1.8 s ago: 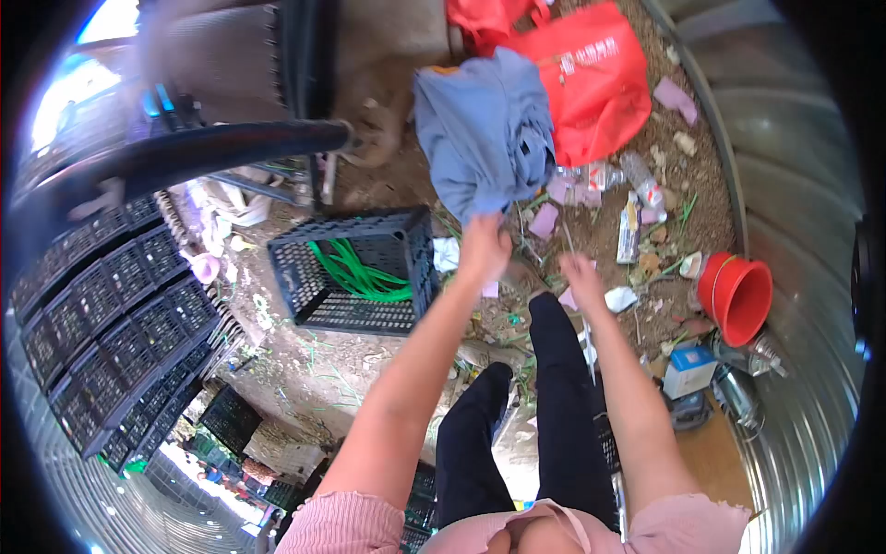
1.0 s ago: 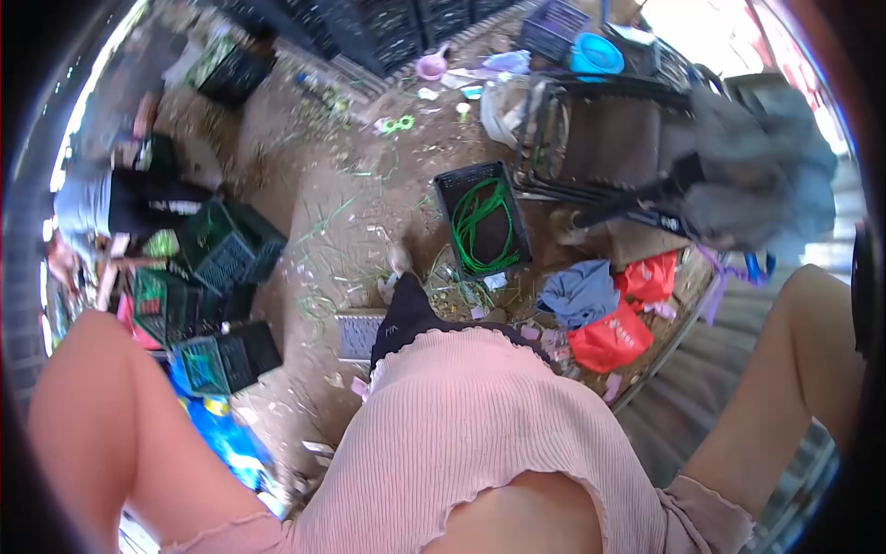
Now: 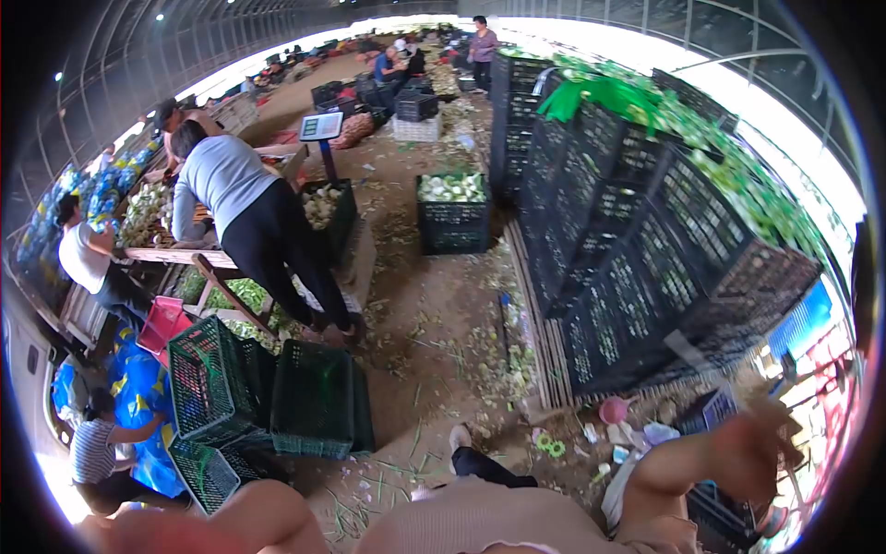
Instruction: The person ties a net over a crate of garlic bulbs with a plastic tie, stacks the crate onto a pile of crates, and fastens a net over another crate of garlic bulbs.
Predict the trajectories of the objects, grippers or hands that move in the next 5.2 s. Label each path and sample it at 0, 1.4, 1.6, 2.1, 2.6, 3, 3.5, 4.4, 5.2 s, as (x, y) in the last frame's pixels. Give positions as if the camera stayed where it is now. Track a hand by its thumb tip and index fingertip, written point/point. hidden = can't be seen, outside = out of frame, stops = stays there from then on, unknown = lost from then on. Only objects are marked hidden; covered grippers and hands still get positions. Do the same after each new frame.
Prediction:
white plastic tie: (703, 367) hidden hidden (427, 152) (408, 148) (452, 172) (456, 172) (464, 171) (448, 178)

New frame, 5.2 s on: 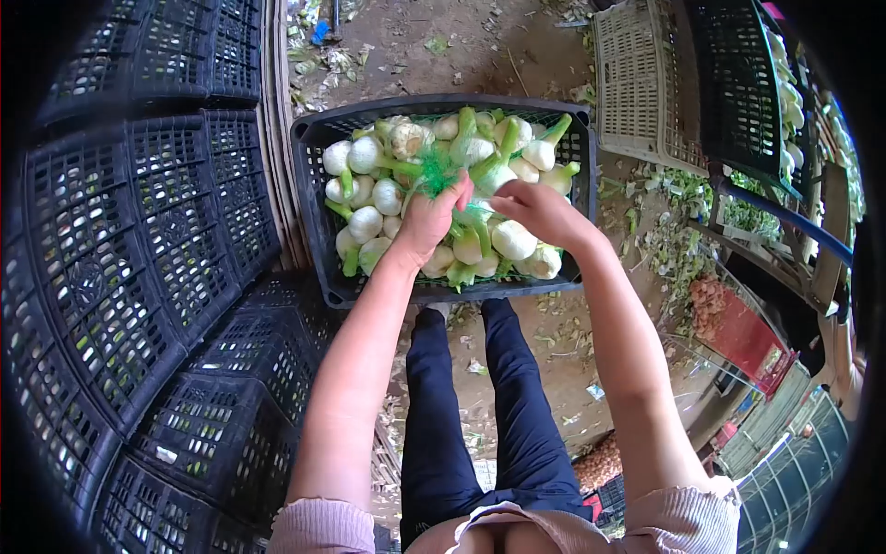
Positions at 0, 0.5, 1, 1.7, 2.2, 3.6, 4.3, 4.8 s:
white plastic tie: (478, 204) (332, 186) (421, 140) (465, 260) (411, 171) (409, 178) (406, 190) (449, 144)
green mesh net: (438, 173) (486, 195) (494, 223) (478, 169) (505, 215) (498, 226) (493, 249) (475, 237)
left hand: (466, 174)/(457, 204) (478, 201)/(466, 199) (471, 213)/(472, 208) (488, 181)/(474, 204) (479, 210)/(472, 208) (479, 221)/(482, 211) (470, 237)/(467, 235) (470, 262)/(476, 249)
right hand: (502, 208)/(505, 211) (353, 178)/(345, 190) (503, 231)/(472, 217) (455, 311)/(452, 305) (451, 317)/(436, 294) (541, 220)/(530, 211) (427, 197)/(423, 198) (448, 143)/(448, 165)

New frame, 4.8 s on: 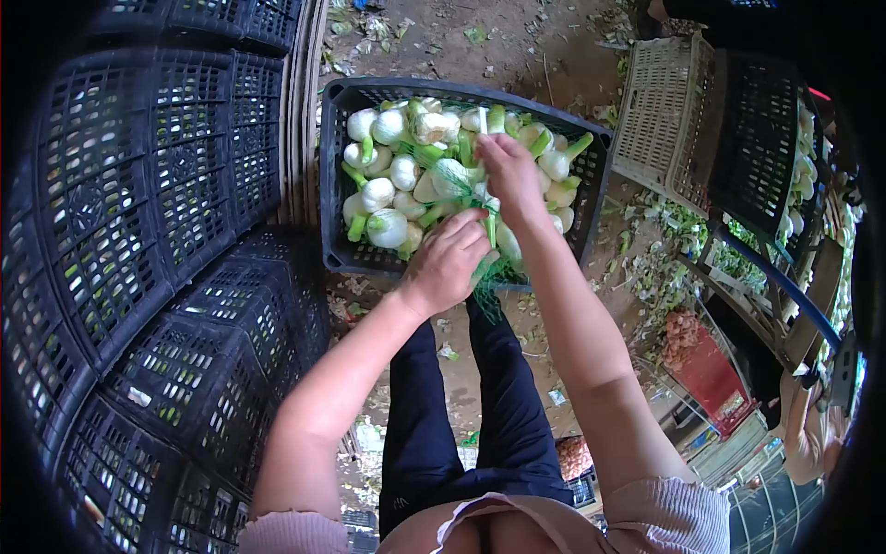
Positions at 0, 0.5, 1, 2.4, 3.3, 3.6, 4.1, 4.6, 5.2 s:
white plastic tie: (483, 138) (481, 138) (486, 127) hidden (462, 208) (458, 206) (514, 382) (447, 533) (378, 511)
green mesh net: (485, 229) (481, 212) (476, 237) (490, 213) (477, 220) (473, 221) (537, 377) (458, 522) (381, 501)
black crate of garlic bulbs: (464, 184) (464, 184) (464, 184) (464, 184) (464, 184) (461, 187) (468, 349) (414, 528) (364, 509)
left hand: (480, 252)/(488, 242) (485, 261)/(482, 251) (498, 179)/(486, 172) (483, 175)/(491, 168) (354, 172)/(348, 164) (337, 160)/(331, 164) (349, 396)/(350, 396) (401, 540)/(398, 536) (376, 528)/(378, 527)
right hand: (482, 138)/(476, 157) (477, 145)/(478, 163) (479, 141)/(478, 156) (490, 176)/(484, 171) (570, 188)/(578, 175) (579, 207)/(583, 211) (629, 291)/(627, 288) (473, 499)/(470, 492) (357, 481)/(352, 476)

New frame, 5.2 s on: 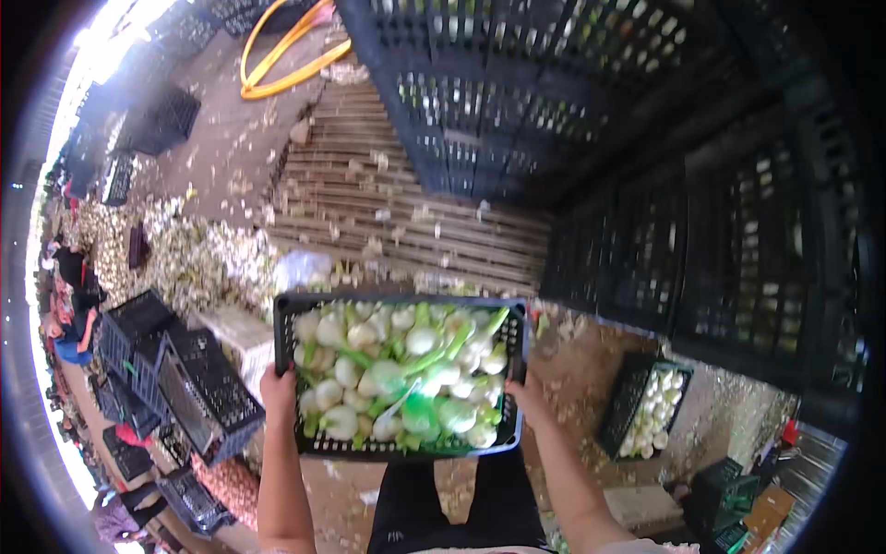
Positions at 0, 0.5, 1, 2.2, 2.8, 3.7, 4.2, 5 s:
white plastic tie: (400, 400) (370, 420) hidden hidden hidden hidden hidden hidden
green mesh net: (419, 402) (438, 425) hidden hidden hidden hidden hidden hidden
black crate of garlic bulbs: (401, 374) (438, 340) hidden hidden hidden hidden hidden hidden
left hand: (290, 368)/(291, 369) (195, 326)/(198, 318) unknown
right hand: (512, 385)/(515, 375) (718, 382)/(725, 360) unknown

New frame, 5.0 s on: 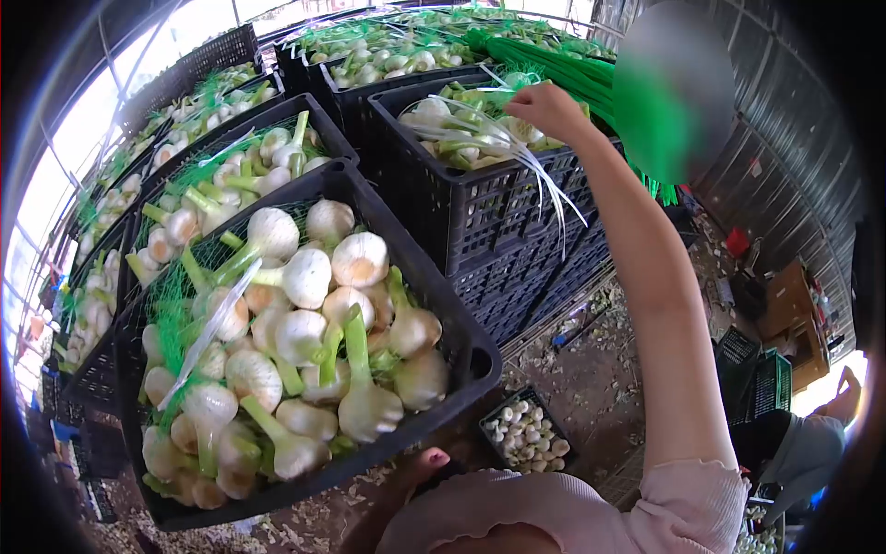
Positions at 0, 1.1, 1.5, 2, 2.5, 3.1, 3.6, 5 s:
white plastic tie: (496, 90) (507, 531) outside hidden hidden (566, 483) (547, 504) (586, 444)
green mesh net: hidden hidden hidden (524, 384) (504, 387) (492, 413) (500, 463) (561, 442)
left hand: (450, 458)/(449, 459) (463, 497)/(460, 494) (443, 551)/(440, 553) (505, 393)/(501, 395) (509, 391)/(507, 393) (490, 409)/(487, 409) (478, 418)/(476, 420) (544, 435)/(550, 431)
right hand: (509, 110)/(518, 108) (534, 543)/(534, 542) outside (571, 475)/(562, 477) (581, 468)/(578, 469) (558, 484)/(558, 484) (538, 502)/(537, 503) (574, 449)/(574, 447)

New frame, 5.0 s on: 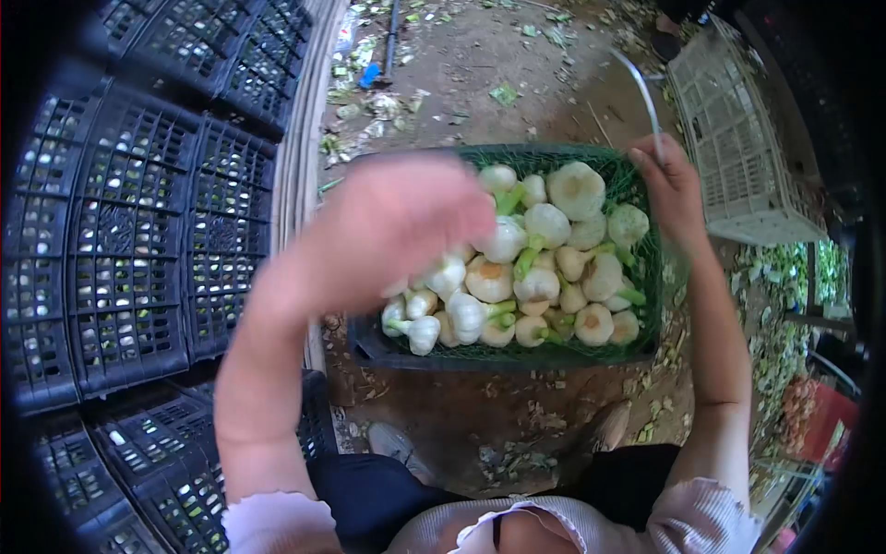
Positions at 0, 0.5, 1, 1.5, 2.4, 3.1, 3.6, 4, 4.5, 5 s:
white plastic tie: (648, 104) (801, 220) (572, 171) (538, 244) (508, 139) (567, 160) (503, 177) (525, 163) (549, 147) (591, 187)
green mesh net: (581, 173) (655, 234) (497, 207) (490, 168) (507, 220) (479, 177) (475, 179) (554, 162) (539, 209) (580, 241)
left hand: (472, 235)/(480, 182) (452, 256)/(450, 221) (529, 291)/(463, 200) (479, 158)/(495, 196) (525, 250)/(485, 157) (525, 185)/(526, 229) (511, 185)/(518, 223) (571, 198)/(539, 222) (566, 239)/(556, 234) (544, 239)/(551, 234)
right hand: (634, 152)/(627, 146) (766, 231)/(742, 218) (475, 211)/(484, 185) (545, 255)/(553, 163) (515, 222)/(504, 199) (573, 165)/(576, 178) (563, 239)/(558, 251) (466, 340)/(463, 334) (532, 116)/(513, 117) (573, 333)/(541, 324)

